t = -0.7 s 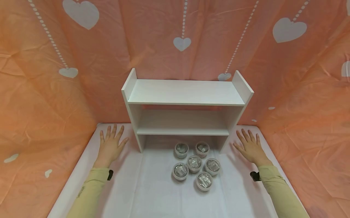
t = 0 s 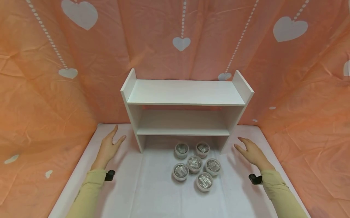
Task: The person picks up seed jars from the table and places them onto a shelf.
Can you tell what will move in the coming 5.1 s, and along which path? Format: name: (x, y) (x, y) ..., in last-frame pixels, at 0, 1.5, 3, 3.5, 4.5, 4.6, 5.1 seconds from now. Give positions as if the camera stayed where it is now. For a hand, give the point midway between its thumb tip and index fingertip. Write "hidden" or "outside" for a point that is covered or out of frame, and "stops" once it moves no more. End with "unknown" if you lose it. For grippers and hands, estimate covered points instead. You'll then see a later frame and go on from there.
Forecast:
left hand: (119, 130) (124, 126) (130, 122) stops
right hand: (235, 141) (227, 150) (216, 157) (213, 163) (211, 166) (211, 166) (213, 163)

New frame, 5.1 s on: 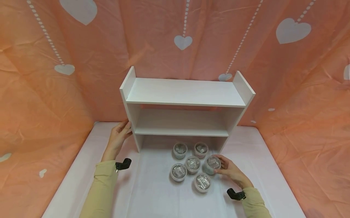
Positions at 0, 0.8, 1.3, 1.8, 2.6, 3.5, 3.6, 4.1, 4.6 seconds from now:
clear plastic seed jar with green label: (213, 165) (214, 156) (210, 150) (206, 142) (191, 127) (178, 116) (178, 112) (173, 97) (165, 87)
right hand: (211, 164) (213, 155) (210, 149) (205, 139) (190, 123) (177, 111) (176, 108) (172, 90) (164, 81)

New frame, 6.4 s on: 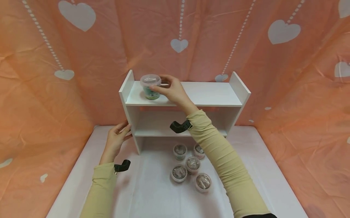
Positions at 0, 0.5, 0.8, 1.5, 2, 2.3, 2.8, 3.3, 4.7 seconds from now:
right hand: (151, 82) (151, 81) (161, 81) (187, 85) (204, 101) (207, 115) (207, 134) (211, 148) (206, 173)

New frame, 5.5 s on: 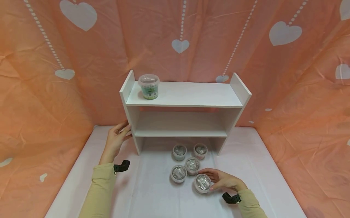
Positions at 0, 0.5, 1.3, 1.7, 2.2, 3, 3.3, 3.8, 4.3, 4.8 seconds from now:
clear plastic seed jar with red label: (203, 183) (203, 183) (213, 176) (213, 169) (213, 162) (205, 145) (200, 136) (193, 118) (188, 104) (188, 89)
right hand: (202, 181) (202, 182) (212, 174) (212, 167) (211, 160) (205, 141) (200, 131) (193, 113) (188, 98) (188, 83)

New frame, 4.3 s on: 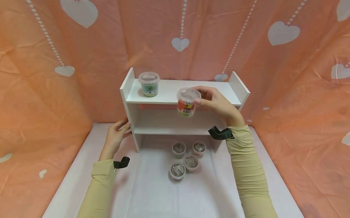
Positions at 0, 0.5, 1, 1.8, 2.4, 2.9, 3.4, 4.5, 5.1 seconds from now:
clear plastic seed jar with red label: (188, 102) (188, 87) (182, 86) (177, 86) stops
right hand: (188, 96) (188, 82) (183, 79) (179, 80) (179, 79) (183, 77) (197, 77) (216, 110) (212, 132)

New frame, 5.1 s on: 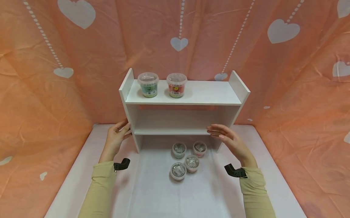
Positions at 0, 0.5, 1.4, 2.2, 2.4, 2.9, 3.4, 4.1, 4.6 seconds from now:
right hand: (212, 132) (212, 141) (208, 147) (202, 148) (201, 148) (198, 148) (199, 148) (202, 150) (204, 150)

